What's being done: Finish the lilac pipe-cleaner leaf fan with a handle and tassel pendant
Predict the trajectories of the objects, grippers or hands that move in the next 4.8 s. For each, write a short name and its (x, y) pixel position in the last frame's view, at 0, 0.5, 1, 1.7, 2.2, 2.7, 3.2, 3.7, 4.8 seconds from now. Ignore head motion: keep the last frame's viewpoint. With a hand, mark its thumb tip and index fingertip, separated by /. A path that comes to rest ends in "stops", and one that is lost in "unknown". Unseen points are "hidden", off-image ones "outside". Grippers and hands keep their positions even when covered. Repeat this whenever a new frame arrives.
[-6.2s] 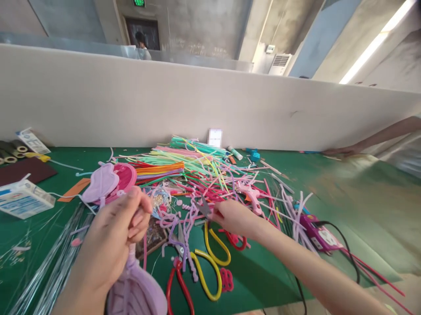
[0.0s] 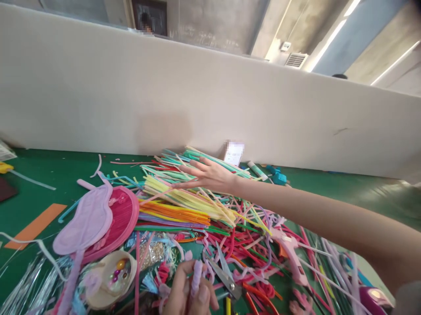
lilac pipe cleaner: hidden hidden (197, 160) outside outside outside hidden hidden hidden
right hand: (197, 179)/(173, 186) (187, 192)/(186, 189) (197, 162)/(199, 163) outside outside unknown

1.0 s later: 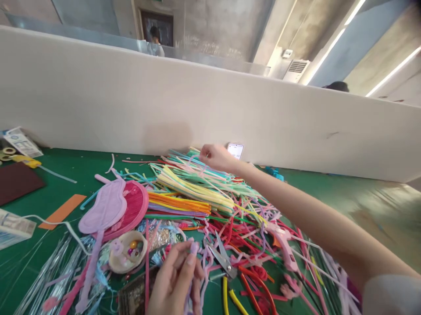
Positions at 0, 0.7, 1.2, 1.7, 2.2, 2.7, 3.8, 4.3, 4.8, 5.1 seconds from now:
lilac pipe cleaner: (199, 157) (241, 269) outside outside outside outside hidden hidden hidden hidden
right hand: (200, 159)/(201, 161) (275, 290)/(262, 269) outside outside outside outside unknown

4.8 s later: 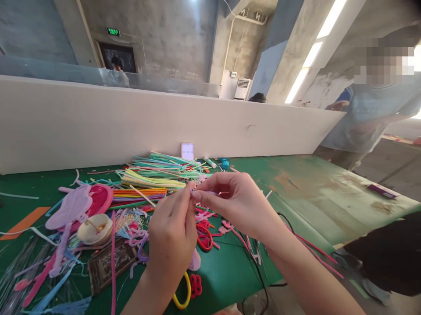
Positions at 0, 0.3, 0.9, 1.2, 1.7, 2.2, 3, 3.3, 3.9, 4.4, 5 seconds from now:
lilac pipe-cleaner leaf fan: (194, 258) (196, 256) (191, 257) (184, 256) (177, 239) (178, 239) (184, 245) (183, 246) (185, 251) (190, 246) (189, 242)
lilac pipe cleaner: (197, 185) (200, 187) (198, 187) (195, 189) (207, 162) (202, 164) (197, 183) (195, 185) (195, 186) (192, 179) (196, 183)
left hand: (191, 199)/(196, 186) (196, 195)/(196, 184) (194, 193)/(197, 186) (192, 194)/(199, 186) (183, 186)/(192, 181) (185, 186)/(185, 185) (198, 192)/(194, 183) (194, 192)/(191, 185) (192, 182)/(191, 186) (194, 178)/(191, 178) (186, 189)/(188, 180)
right hand: (192, 193)/(193, 196) (198, 188)/(196, 197) (197, 188)/(197, 193) (194, 192)/(194, 194) (199, 192)/(184, 195) (198, 188)/(187, 192) (196, 176)/(202, 183) (194, 179)/(199, 187) (187, 179)/(197, 185) (195, 176)/(200, 185) (198, 192)/(195, 195)

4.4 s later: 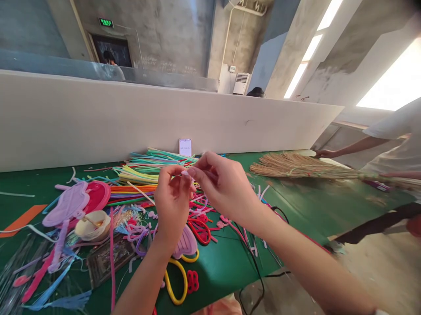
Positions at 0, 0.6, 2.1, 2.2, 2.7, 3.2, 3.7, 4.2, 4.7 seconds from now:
lilac pipe-cleaner leaf fan: (186, 240) (184, 236) (184, 240) (184, 241) (192, 242) (182, 240) (165, 240) (163, 249) (169, 261)
lilac pipe cleaner: (188, 174) (191, 178) (200, 176) (195, 187) (206, 183) (220, 163) (189, 192) (186, 191) (183, 196)
left hand: (190, 172)/(187, 174) (182, 184)/(184, 175) (190, 190)/(188, 183) (190, 190)/(188, 185) (212, 188)/(209, 189) (190, 179)/(189, 178) (185, 191)/(187, 193) (182, 193)/(182, 191) (173, 195)/(184, 206)
right hand: (191, 171)/(196, 180) (193, 186)/(191, 190) (197, 187)/(199, 192) (196, 187)/(201, 191) (205, 175)/(210, 182) (203, 191)/(193, 187) (195, 197)/(198, 197) (192, 194)/(196, 194) (189, 195)/(195, 199)

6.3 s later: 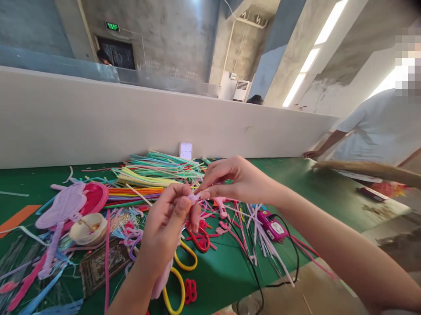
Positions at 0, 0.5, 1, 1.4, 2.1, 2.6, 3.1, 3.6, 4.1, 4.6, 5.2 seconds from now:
lilac pipe-cleaner leaf fan: (164, 273) (178, 252) (174, 260) (178, 255) (178, 263) (161, 282) (179, 261) (187, 279) (178, 260) (129, 272) (131, 272)
lilac pipe cleaner: (195, 198) (184, 191) (181, 194) (179, 192) (179, 195) (178, 196) (186, 193) (188, 195) (185, 190) (186, 192) (185, 193)
left hand: (191, 194)/(192, 200) (178, 191)/(180, 195) (171, 193)/(181, 206) (180, 193)/(177, 195) (180, 198)/(176, 199) (174, 196)/(182, 205) (194, 201)/(193, 204) (195, 202)/(201, 207) (189, 199)/(184, 198) (191, 197)/(190, 195) (183, 191)/(183, 192)
right hand: (198, 197)/(199, 196) (190, 196)/(193, 193) (185, 201)/(191, 198) (182, 198)/(190, 196) (178, 203)/(188, 201) (179, 205)/(186, 200) (187, 195)/(186, 196) (181, 201)/(187, 196) (186, 195)/(187, 189) (193, 191)/(190, 198) (198, 200)/(198, 208)

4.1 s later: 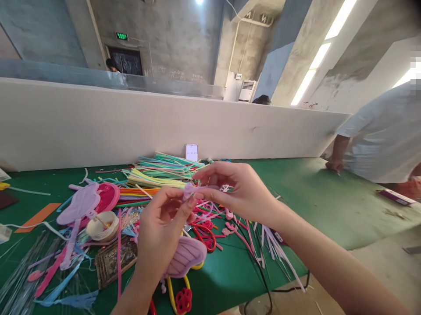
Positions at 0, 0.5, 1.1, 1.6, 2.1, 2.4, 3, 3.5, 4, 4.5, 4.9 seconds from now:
lilac pipe-cleaner leaf fan: (185, 254) (141, 263) (142, 264) (145, 260) (150, 257) (144, 259) (143, 257) (147, 263) (146, 262) (153, 261) (158, 258)
lilac pipe cleaner: (191, 189) (192, 191) (191, 192) (204, 187) (204, 170) (206, 178) (194, 185) (192, 186) (194, 183) (232, 207) (213, 177)
left hand: (195, 198)/(190, 197) (197, 197)/(196, 194) (189, 191)/(189, 191) (189, 187)/(187, 188) (199, 188)/(198, 190) (193, 190)/(192, 190) (191, 191)/(190, 191) (190, 195)/(192, 196) (186, 188)/(184, 184) (196, 197)/(199, 195) (207, 199)/(214, 198)
right hand: (191, 194)/(193, 188) (198, 190)/(196, 197) (203, 199)/(203, 206) (214, 195)/(223, 201) (206, 152)/(210, 158) (220, 166)/(224, 174) (201, 183)/(197, 185) (193, 184)/(198, 201) (206, 189)/(199, 190) (194, 186)/(210, 196) (206, 171)/(223, 180)

